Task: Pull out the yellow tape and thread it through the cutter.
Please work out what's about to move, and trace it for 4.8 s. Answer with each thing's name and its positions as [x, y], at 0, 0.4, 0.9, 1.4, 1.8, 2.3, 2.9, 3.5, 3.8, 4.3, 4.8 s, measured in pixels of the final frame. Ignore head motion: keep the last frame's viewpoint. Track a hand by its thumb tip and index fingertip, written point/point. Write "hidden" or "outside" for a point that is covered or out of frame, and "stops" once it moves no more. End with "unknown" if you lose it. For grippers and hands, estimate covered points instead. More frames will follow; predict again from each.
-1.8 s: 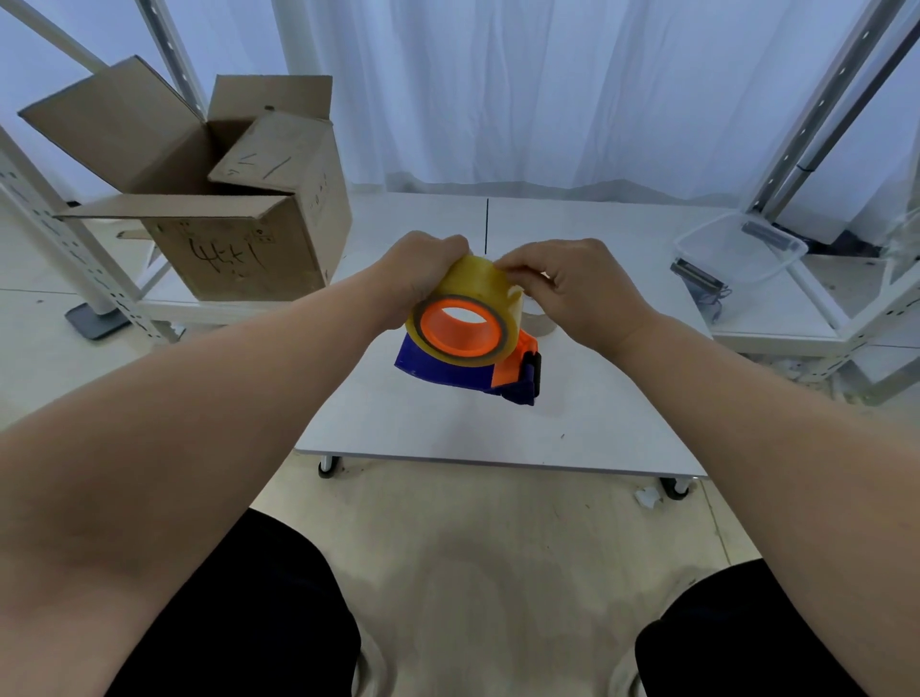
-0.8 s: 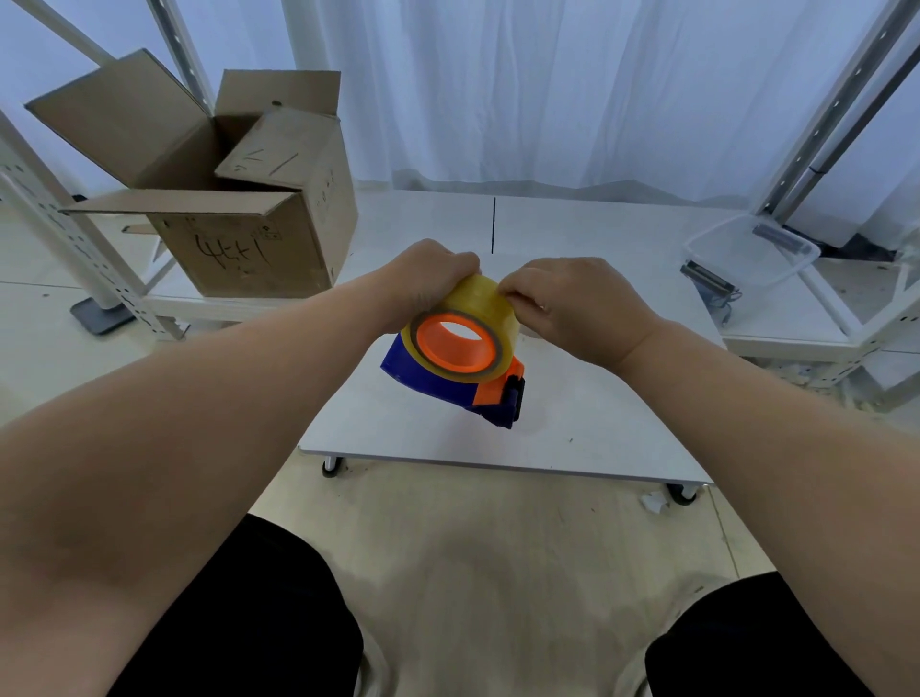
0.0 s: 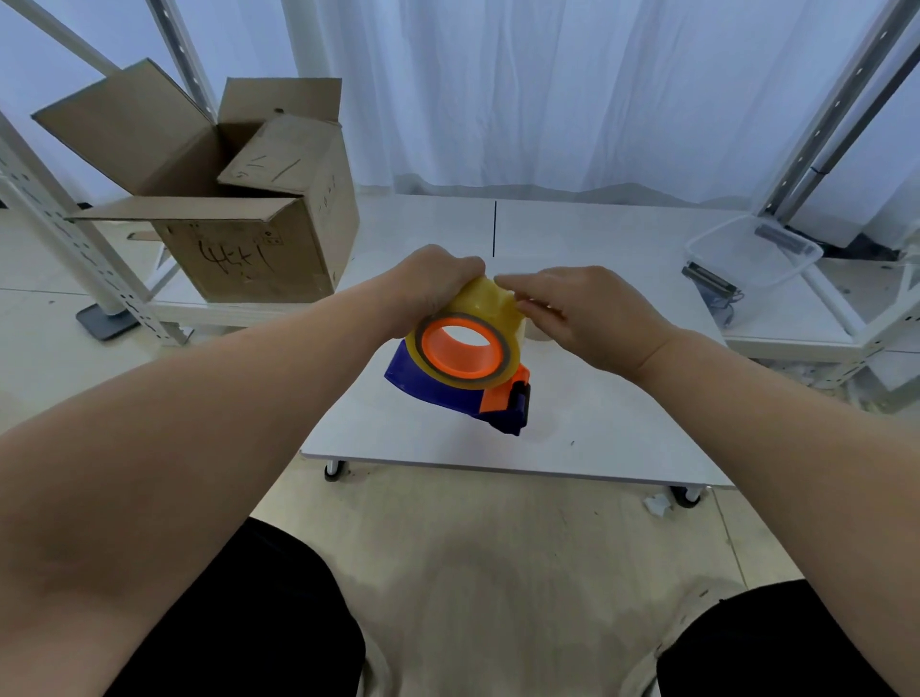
blue and orange tape dispenser with yellow tape: [463, 352] [458, 359] [465, 361] [455, 362] [465, 350] [459, 344] [461, 327] [469, 347] [493, 377] [469, 389] [469, 385]
left hand: [484, 260]/[472, 286] [490, 273]/[474, 294] [492, 273]/[477, 296] [484, 277]/[469, 300] [482, 264]/[470, 290] [481, 260]/[472, 294] [472, 244]/[467, 278] [495, 294]/[458, 321] [477, 362]/[475, 369] [487, 346]/[495, 331] [469, 345]/[469, 341]
right hand: [518, 298]/[495, 274] [517, 301]/[523, 312] [520, 303]/[529, 314] [509, 307]/[504, 306] [514, 299]/[517, 297] [501, 283]/[514, 304] [499, 295]/[513, 309] [519, 315]/[528, 320] [524, 330]/[533, 334] [482, 335]/[492, 340] [536, 369]/[542, 328]

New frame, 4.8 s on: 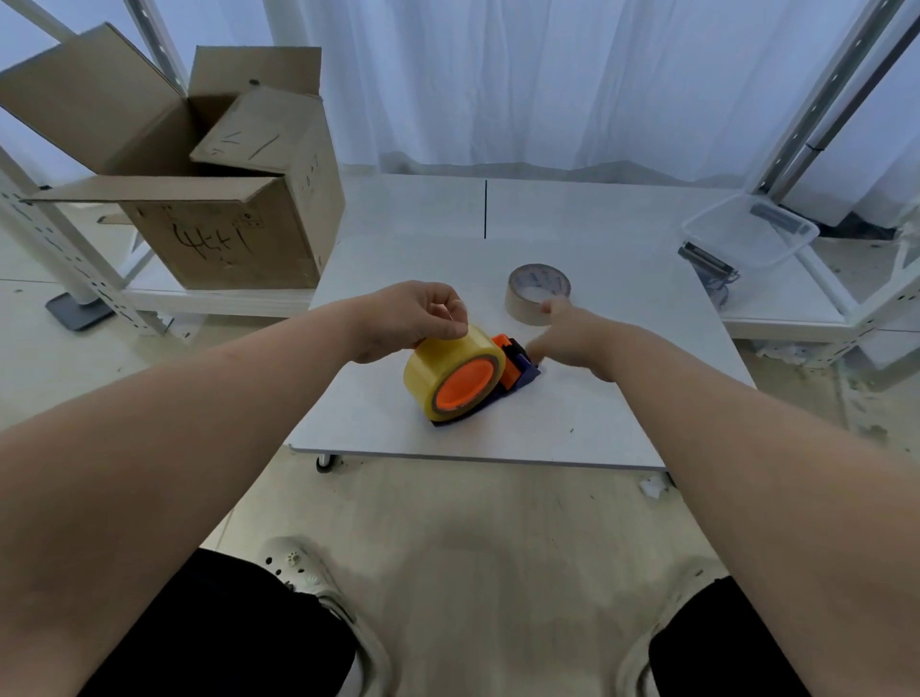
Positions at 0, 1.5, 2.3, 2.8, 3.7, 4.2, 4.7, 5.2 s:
blue and orange tape dispenser with yellow tape: [464, 375] [470, 349] [473, 356] [469, 324] [481, 350] [481, 359] [480, 327] [479, 341]
left hand: [464, 333]/[464, 329] [467, 327]/[472, 321] [468, 314]/[468, 316] [487, 268]/[482, 269] [499, 264]/[487, 263] [498, 274]/[486, 274] [506, 262]/[498, 265] [507, 260]/[496, 265]
right hand: [534, 357]/[539, 314] [500, 356]/[493, 288] [499, 356]/[500, 284] [466, 312]/[497, 255] [474, 329]/[499, 269] [478, 341]/[498, 278] [491, 338]/[503, 254] [490, 307]/[499, 247]

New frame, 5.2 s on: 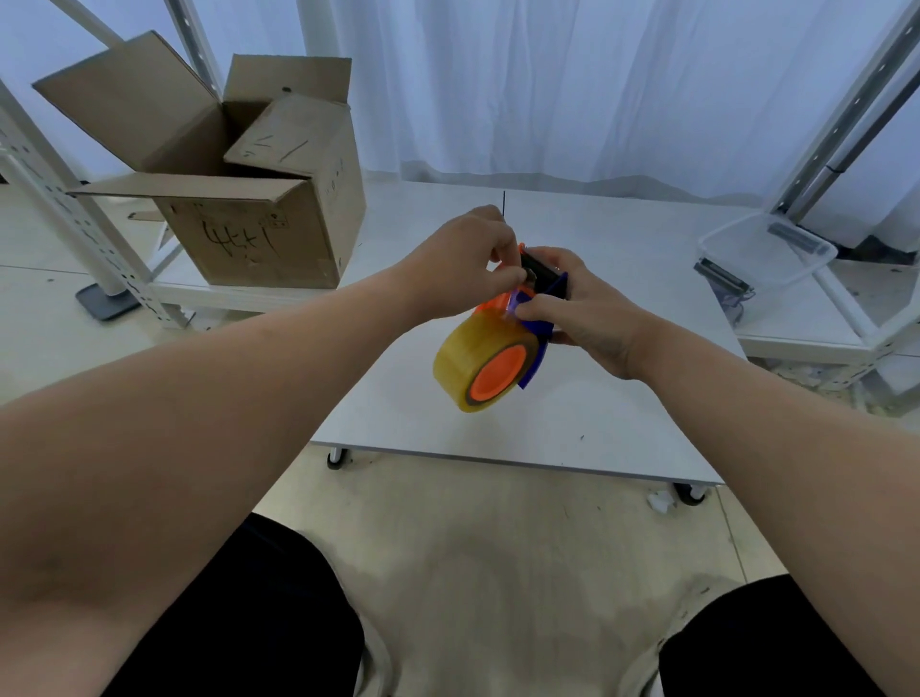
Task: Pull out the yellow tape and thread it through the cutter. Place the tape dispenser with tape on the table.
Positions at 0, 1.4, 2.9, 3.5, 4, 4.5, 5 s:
blue and orange tape dispenser with yellow tape: [496, 342] [515, 379] [503, 366] [515, 361] [517, 365] [512, 358] [501, 354]
left hand: [527, 265]/[516, 269] [529, 284]/[529, 284] [529, 277]/[513, 273] [547, 366]/[522, 320] [580, 333]/[532, 299] [568, 339]/[527, 306] [560, 347]/[522, 306]
right hand: [508, 310]/[519, 253] [531, 332]/[507, 292] [511, 289]/[526, 301] [541, 281]/[550, 288] [541, 279]/[554, 293] [551, 279]/[562, 291] [569, 254]/[566, 263]

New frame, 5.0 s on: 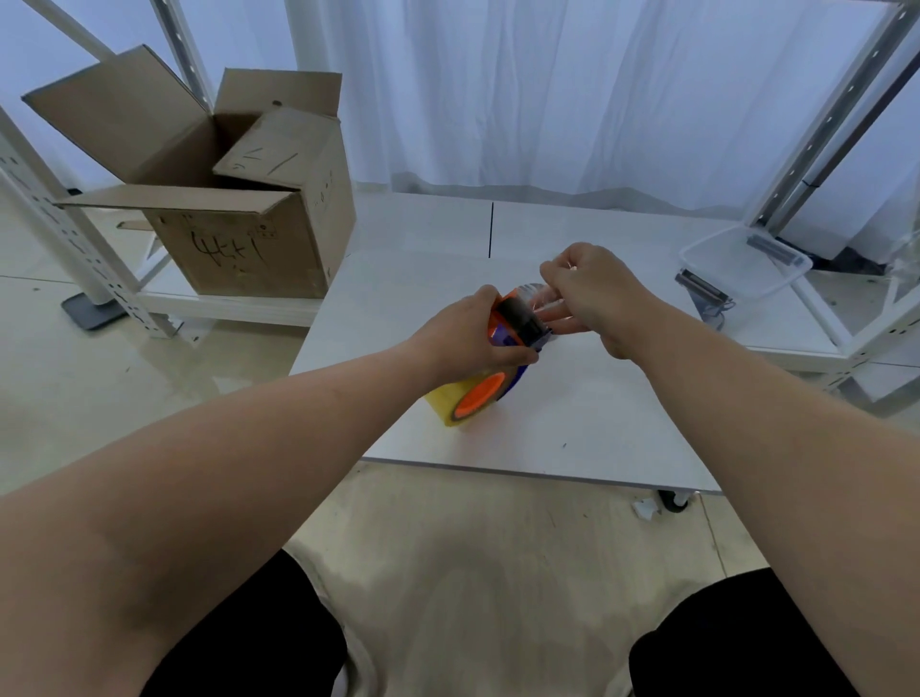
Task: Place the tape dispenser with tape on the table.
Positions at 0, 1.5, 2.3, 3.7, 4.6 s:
blue and orange tape dispenser with yellow tape: [483, 364] [486, 362] [474, 370] [469, 378] [493, 370]
left hand: [539, 357]/[503, 316] [543, 351]/[510, 303] [524, 350]/[488, 311] [514, 351]/[486, 300] [522, 352]/[509, 288]
right hand: [548, 267]/[545, 275] [559, 265]/[555, 274] [580, 240]/[576, 246] [606, 191]/[602, 201] [619, 261]/[615, 263]

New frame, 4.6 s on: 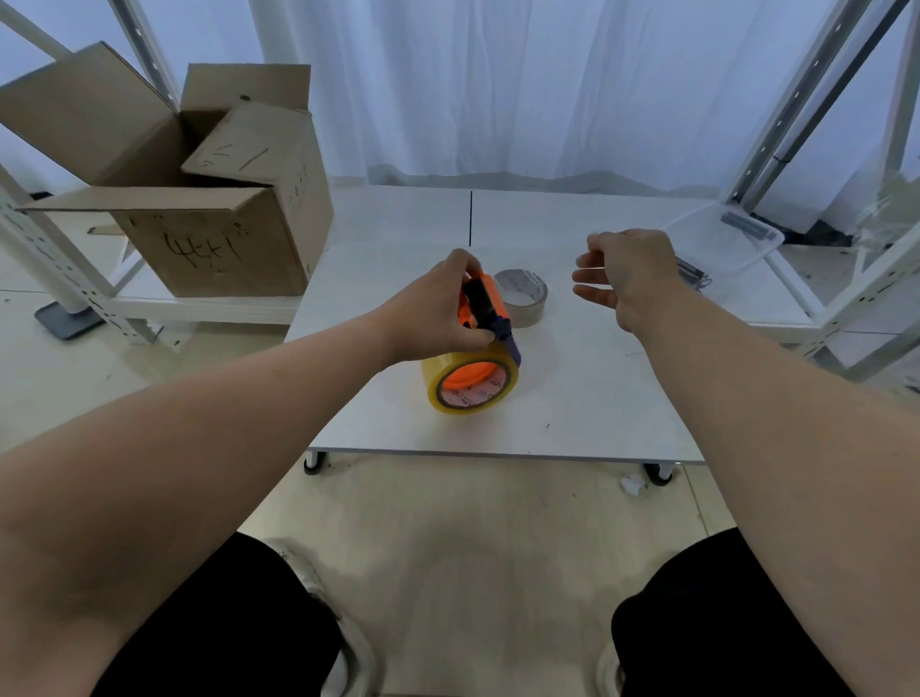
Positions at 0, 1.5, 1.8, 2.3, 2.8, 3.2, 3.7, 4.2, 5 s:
blue and orange tape dispenser with yellow tape: [473, 355] [387, 353] [388, 352] [387, 351] [385, 349] [381, 352] [443, 327] [602, 306] [561, 295]
thin beige tape roll: [519, 296] [519, 296] [519, 296] [519, 296] [519, 296] [519, 296] [519, 296] [519, 296] [478, 282]
left hand: [500, 336]/[485, 274] [336, 348]/[358, 304] [352, 343]/[360, 301] [347, 346]/[364, 305] [344, 346]/[359, 302] [347, 343]/[362, 300] [415, 292]/[391, 228] [509, 273]/[493, 247] [491, 286]/[482, 270]
right hand: [591, 242]/[588, 244] [419, 321]/[429, 322] [417, 317]/[426, 320] [414, 314]/[426, 318] [424, 293]/[433, 284] [392, 358]/[389, 306] [455, 309]/[454, 277] [626, 289]/[629, 281] [585, 280]/[596, 278]

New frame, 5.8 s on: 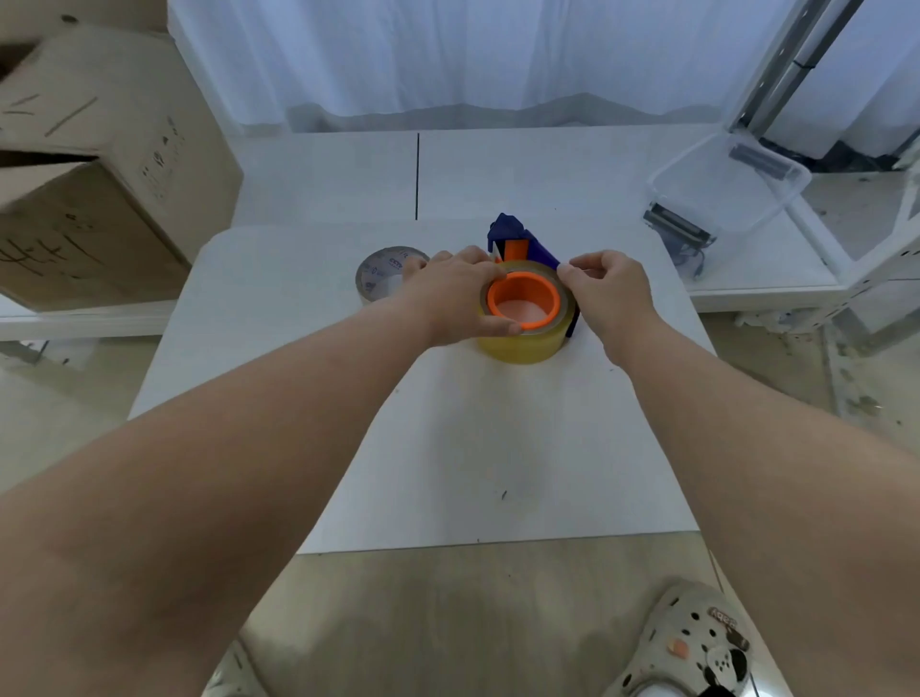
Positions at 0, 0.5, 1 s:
right hand: [562, 262]/[568, 262] [561, 256]/[554, 282] [583, 263]/[571, 273]

